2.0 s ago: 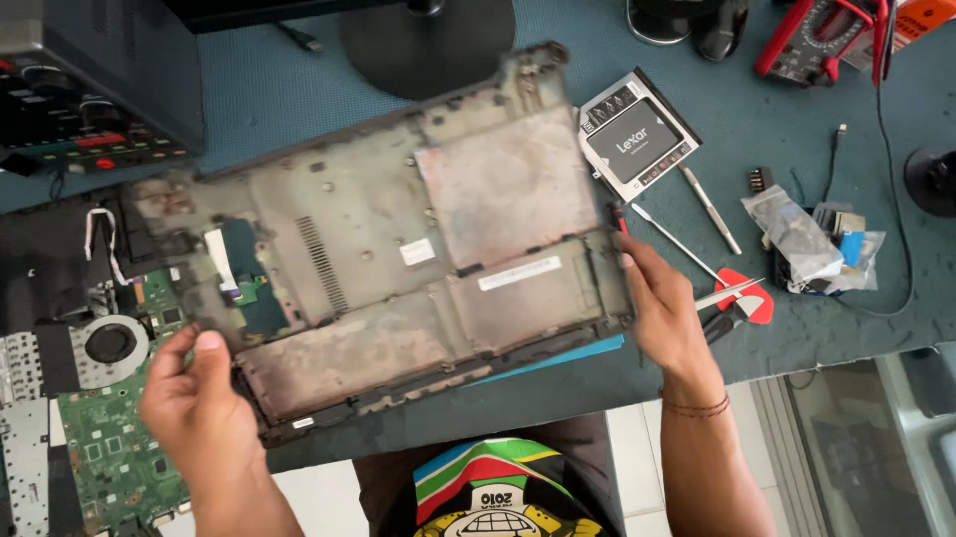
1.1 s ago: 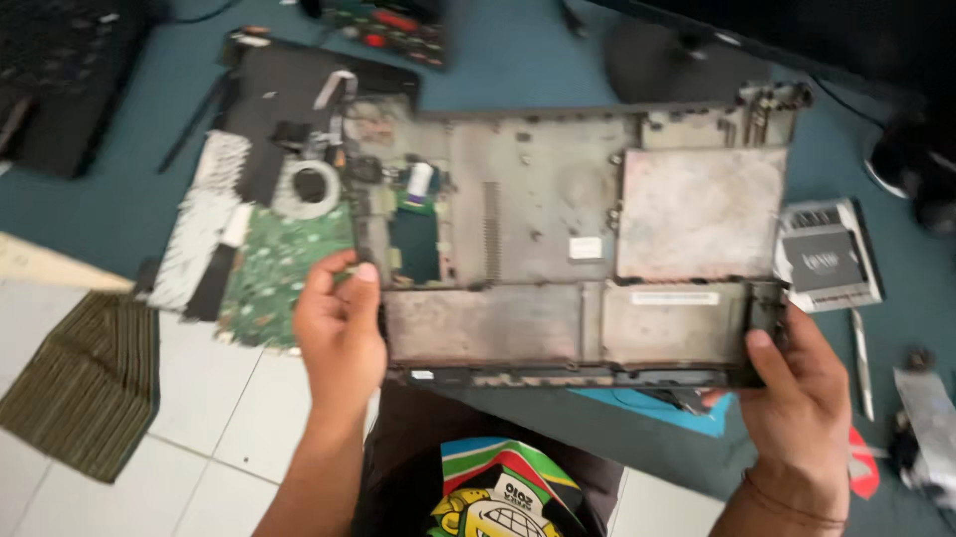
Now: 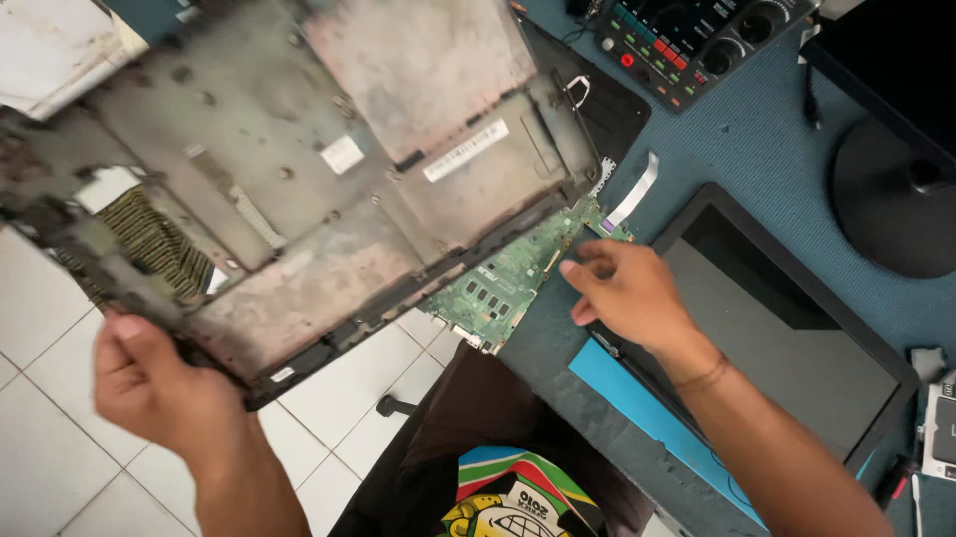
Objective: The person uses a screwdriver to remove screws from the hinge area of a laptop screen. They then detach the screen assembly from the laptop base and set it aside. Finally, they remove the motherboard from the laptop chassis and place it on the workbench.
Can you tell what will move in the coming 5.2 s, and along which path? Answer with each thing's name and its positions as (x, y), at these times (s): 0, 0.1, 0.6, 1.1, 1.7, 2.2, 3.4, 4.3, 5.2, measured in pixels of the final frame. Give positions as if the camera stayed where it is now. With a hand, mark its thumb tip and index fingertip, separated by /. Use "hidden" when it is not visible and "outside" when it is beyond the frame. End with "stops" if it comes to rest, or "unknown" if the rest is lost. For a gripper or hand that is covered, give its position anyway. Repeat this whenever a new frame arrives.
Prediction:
laptop bottom case: (291, 186) (308, 189) (278, 174) (273, 167) (281, 159) (388, 176) (426, 178) (522, 223) (522, 223)
green motherboard with fan: (508, 276) (500, 278) (488, 252) (503, 251) (590, 243) (486, 174) (452, 169) (565, 238) (565, 238)
long black hinge cover strip: hidden hidden hidden hidden hidden hidden hidden (854, 497) (750, 429)
left hand: (119, 318)/(165, 321) (146, 321)/(173, 291) (163, 318)/(199, 321) (159, 316)/(188, 310) (180, 294)/(208, 322) (297, 265)/(294, 251) (317, 257)/(316, 246) (794, 478)/(782, 470) (852, 512)/(859, 493)
right hand: (564, 264)/(574, 255) (547, 259)/(559, 261) (537, 236)/(548, 257) (558, 224)/(574, 230) (663, 228)/(655, 208) (573, 174)/(575, 165) (528, 170)/(532, 178) (940, 499)/(942, 478) (874, 515)/(895, 505)

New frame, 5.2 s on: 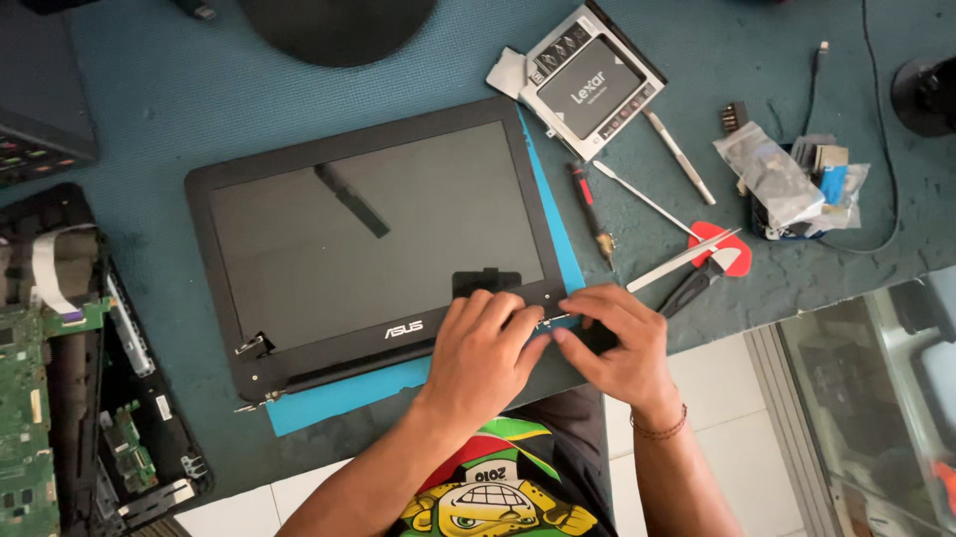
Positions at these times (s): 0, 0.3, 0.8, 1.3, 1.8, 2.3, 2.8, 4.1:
long black hinge cover strip: (381, 362) (378, 361) (374, 354) (413, 347) (410, 342) (412, 342) (422, 342) (420, 343)
thin black antenna wire: (494, 364) (494, 364) (494, 364) (494, 364) (540, 345) (586, 326) (616, 345) (538, 284)
left hand: (547, 334)/(536, 316) (538, 330)/(534, 330) (489, 357)/(483, 331) (386, 367)/(381, 338) (377, 353)/(376, 343) (386, 357)/(382, 340) (416, 352)/(410, 336) (407, 357)/(411, 337)
right hand: (553, 328)/(559, 306) (546, 332)/(547, 321) (556, 342)/(558, 326) (527, 359)/(534, 334) (526, 360)/(534, 379) (550, 330)/(557, 333) (549, 346)/(556, 347) (556, 336)/(557, 337)

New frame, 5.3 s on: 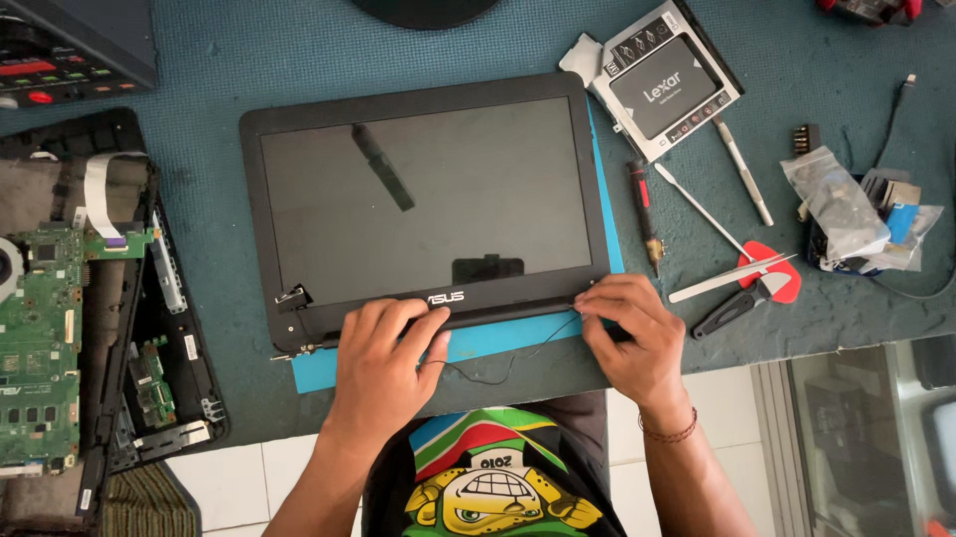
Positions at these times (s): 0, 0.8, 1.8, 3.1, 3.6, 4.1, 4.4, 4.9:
long black hinge cover strip: (456, 318) (455, 319) (449, 348) (316, 333) (135, 228) (175, 216) (170, 228) (170, 228)
thin black antenna wire: (511, 361) (515, 370) (453, 256) (453, 256) (453, 256) (449, 319) (446, 360) (450, 352)
display cable with connector: (290, 295) (290, 295) (290, 295) (290, 295) (290, 295) (290, 295) (290, 295) (316, 300)
left hand: (444, 332)/(447, 312) (445, 328)/(448, 317) (428, 349)/(448, 339) (121, 379)/(151, 349) (164, 336)/(168, 338) (215, 327)/(211, 311) (267, 337)/(257, 318) (293, 350)/(281, 310)
right hand: (585, 302)/(574, 307) (592, 298)/(582, 301) (517, 351)/(511, 333) (512, 333)/(505, 264) (495, 326)/(488, 274) (495, 342)/(482, 320) (493, 353)/(490, 347) (493, 327)/(491, 300)

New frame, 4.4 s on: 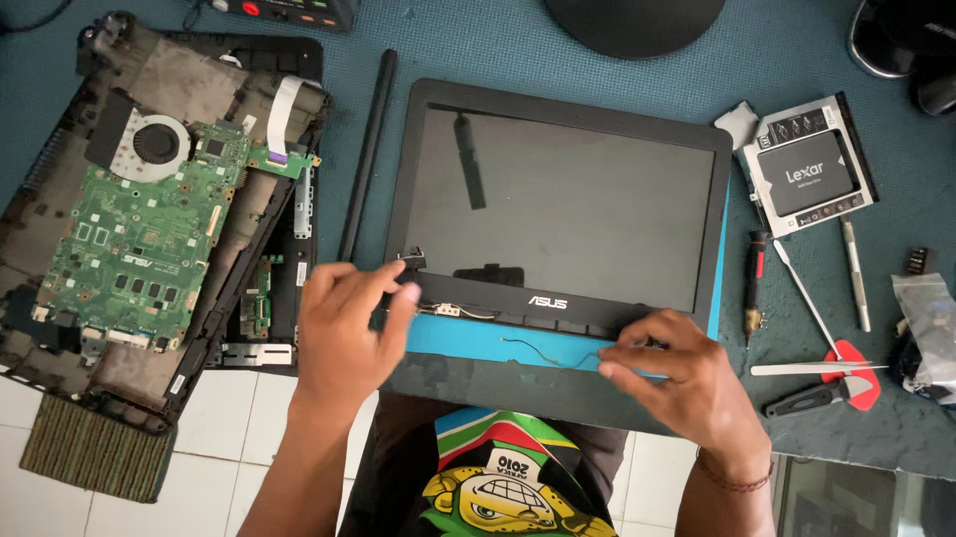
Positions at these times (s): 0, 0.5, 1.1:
display cable with connector: (412, 258) (433, 266) (409, 311)
left hand: (409, 286)/(404, 267) (424, 306)/(422, 266) (423, 328)/(426, 319)
right hand: (605, 367)/(602, 361) (612, 343)/(616, 318) (613, 337)/(613, 315)

